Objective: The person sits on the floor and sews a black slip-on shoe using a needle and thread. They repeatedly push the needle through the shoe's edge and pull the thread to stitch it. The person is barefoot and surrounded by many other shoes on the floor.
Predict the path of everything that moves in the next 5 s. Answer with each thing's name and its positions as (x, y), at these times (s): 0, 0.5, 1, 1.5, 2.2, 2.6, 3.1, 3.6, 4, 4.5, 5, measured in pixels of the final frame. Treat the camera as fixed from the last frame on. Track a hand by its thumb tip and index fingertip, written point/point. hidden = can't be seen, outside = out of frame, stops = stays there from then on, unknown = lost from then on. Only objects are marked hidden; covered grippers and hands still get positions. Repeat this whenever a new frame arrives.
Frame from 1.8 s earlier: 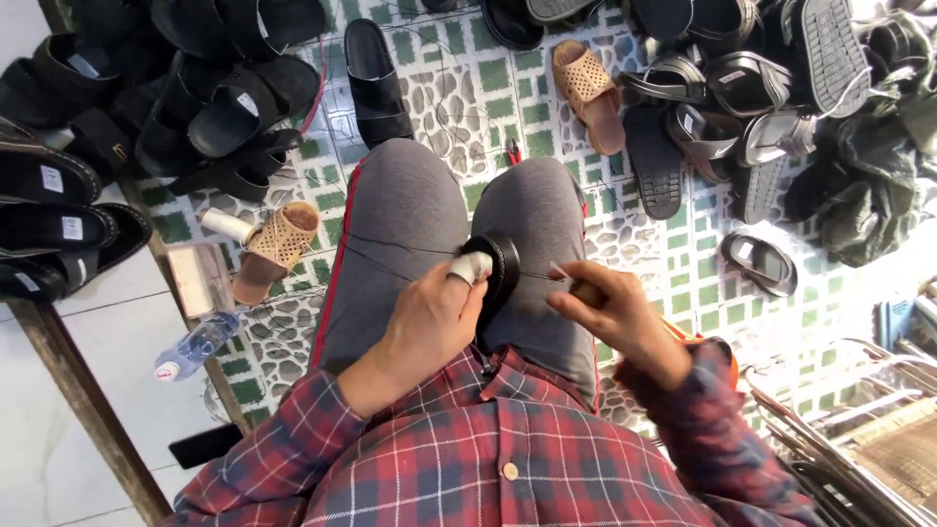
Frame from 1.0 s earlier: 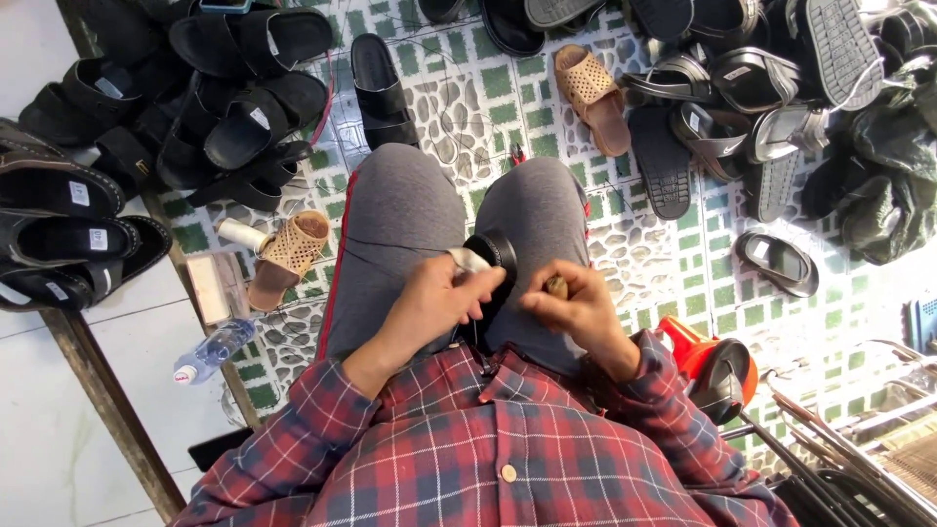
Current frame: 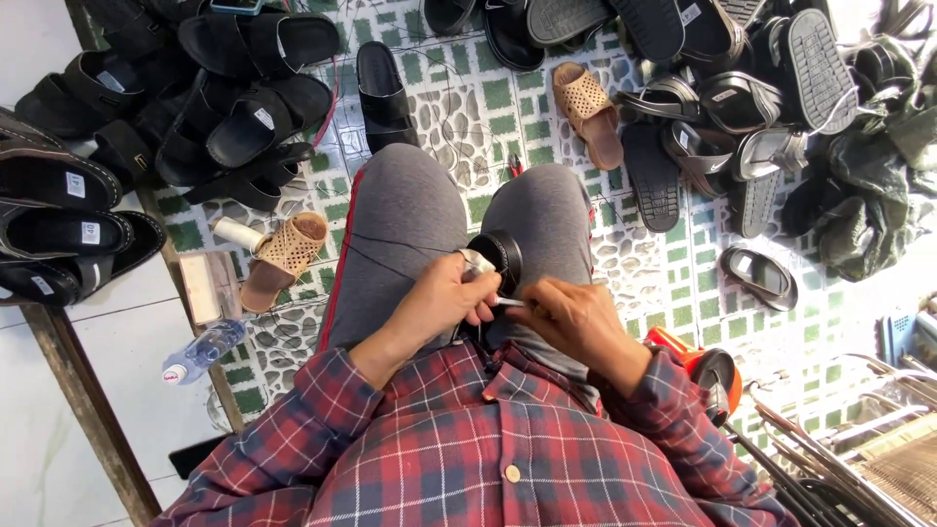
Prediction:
black slip-on sandal: (496, 263) (497, 272) (499, 272) (490, 275) (489, 268) (492, 308) (513, 292) (492, 310) (491, 306) (490, 335) (489, 318)
wooden-handled sewing awl: (524, 305) (618, 249) (569, 264) (548, 258) (512, 230) (538, 265) (626, 315) (549, 311) (549, 310) (575, 403) (580, 355)
black sewing thread: (407, 246) (549, 254) (401, 249) (466, 243) hidden hidden hidden hidden hidden hidden (398, 353)
left hand: (501, 277)/(496, 295) (484, 271)/(478, 287) (486, 272)/(485, 267) (437, 192)/(441, 208) (454, 120)/(464, 141) (378, 274)/(358, 299) (382, 347)/(352, 391) (304, 312)/(297, 314) (201, 288)/(204, 272) (469, 384)/(479, 376) (240, 201)/(246, 196)
right hand: (515, 313)/(523, 298) (602, 251)/(592, 245) (537, 266)/(538, 235) (516, 272)/(517, 267) (487, 247)/(499, 218) (519, 283)/(511, 251) (598, 312)/(604, 277) (523, 319)/(528, 286) (512, 321)/(521, 279) (535, 424)/(527, 390) (579, 356)/(550, 330)

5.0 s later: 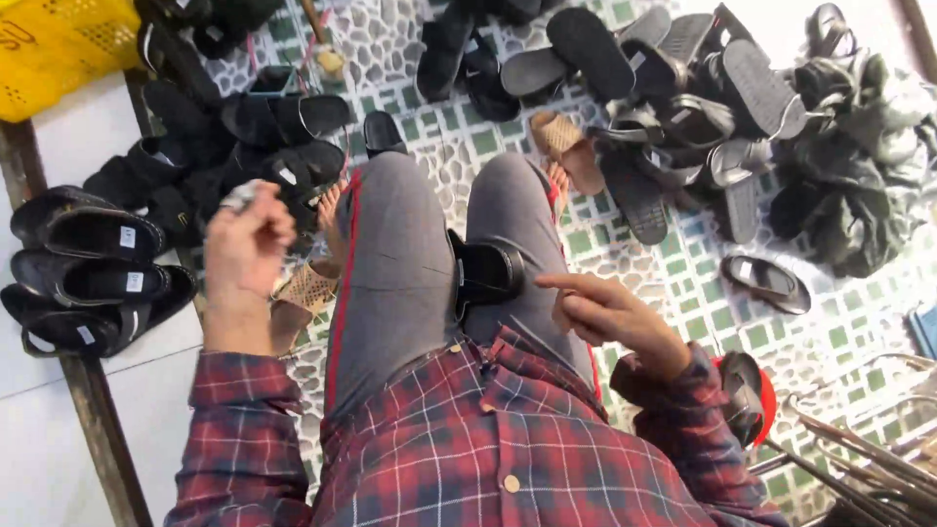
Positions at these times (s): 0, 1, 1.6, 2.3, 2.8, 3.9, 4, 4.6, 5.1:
black slip-on sandal: (485, 274) (496, 237) (496, 237) (502, 240) (506, 253) (491, 244) (492, 247) (500, 258) (493, 240)
wooden-handled sewing awl: (571, 297) (552, 255) (549, 255) (554, 255) (550, 272) (547, 277) (547, 277) (597, 292) (566, 275)
black sewing thread: (403, 290) (376, 233) (376, 233) (376, 233) (376, 233) (394, 252) (393, 260) (541, 265) hidden
left hand: (270, 190)/(275, 188) (510, 265)/(508, 216) (505, 267)/(507, 214) (509, 268)/(509, 217) (509, 278)/(518, 234) (507, 263)/(502, 261) (505, 264)/(498, 265) (503, 268)/(499, 251) (509, 263)/(504, 248)
right hand: (569, 296)/(541, 279) (540, 269)/(526, 235) (544, 266)/(524, 238) (572, 270)/(527, 240) (557, 282)/(523, 258) (546, 281)/(527, 269) (547, 281)/(526, 269) (599, 303)/(572, 285) (538, 276)/(547, 262)

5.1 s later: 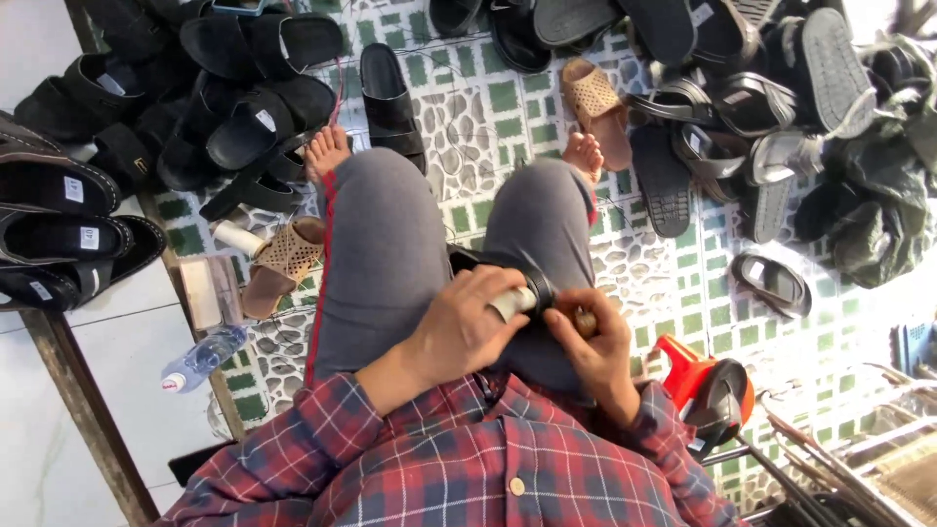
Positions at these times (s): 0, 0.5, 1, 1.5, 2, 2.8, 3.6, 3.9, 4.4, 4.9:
black slip-on sandal: (508, 283) (489, 244) (498, 256) stops
wooden-handled sewing awl: (583, 319) (591, 302) (607, 309) (608, 309) (610, 312) (608, 308) stops
left hand: (523, 312)/(520, 297) (518, 257)/(502, 259) (528, 276)/(508, 271) (531, 279)/(507, 275) (528, 273)/(505, 273) stops
right hand: (551, 316)/(563, 299) (559, 295)/(563, 288) (572, 300)/(574, 297) (574, 299)/(575, 296) (575, 302)/(577, 298) (573, 296)/(575, 295) stops

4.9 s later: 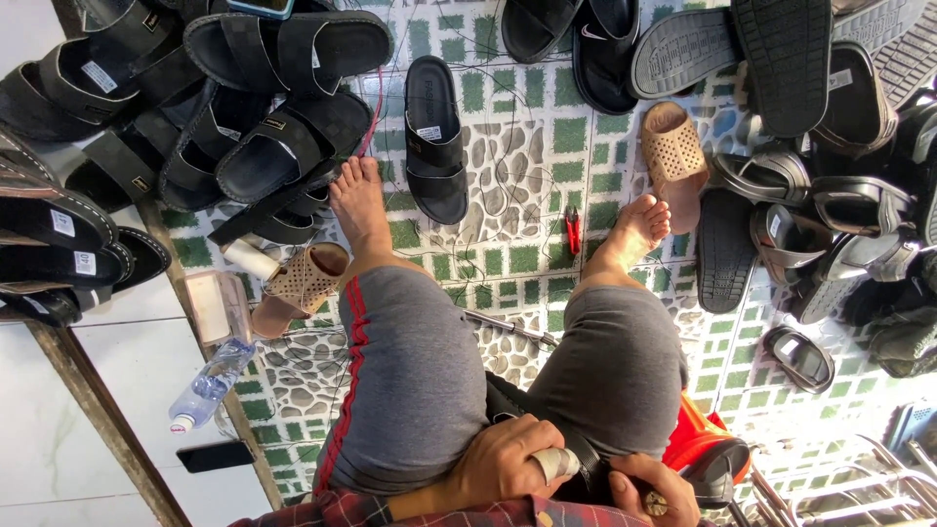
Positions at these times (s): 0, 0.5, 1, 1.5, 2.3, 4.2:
black slip-on sandal: (549, 427) (550, 428) (549, 427) (567, 470) (544, 481) (552, 512)
wooden-handled sewing awl: (653, 501) (652, 500) (651, 498) (640, 482) (610, 508) outside
left hand: (575, 457)/(545, 462) (574, 456)/(544, 462) (573, 459)/(544, 462) (569, 476)/(557, 468) outside/(385, 519) outside
right hand: (617, 471)/(617, 466) (616, 471)/(618, 466) (615, 471)/(615, 463) (610, 457)/(611, 450) (587, 523)/(590, 489) outside

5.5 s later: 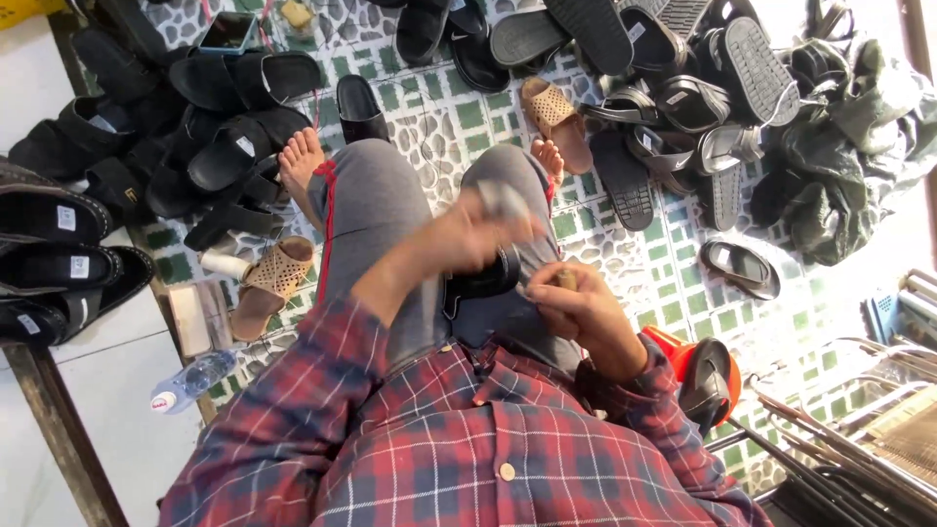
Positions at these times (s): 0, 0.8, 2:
wooden-handled sewing awl: (562, 281) (542, 293) (539, 312)
black sewing thread: hidden (391, 268) (354, 264)
left hand: (530, 221)/(533, 233) (333, 222)/(321, 208) (516, 290)/(502, 270)
right hand: (532, 289)/(532, 287) (538, 302)/(521, 275) (540, 322)/(513, 299)

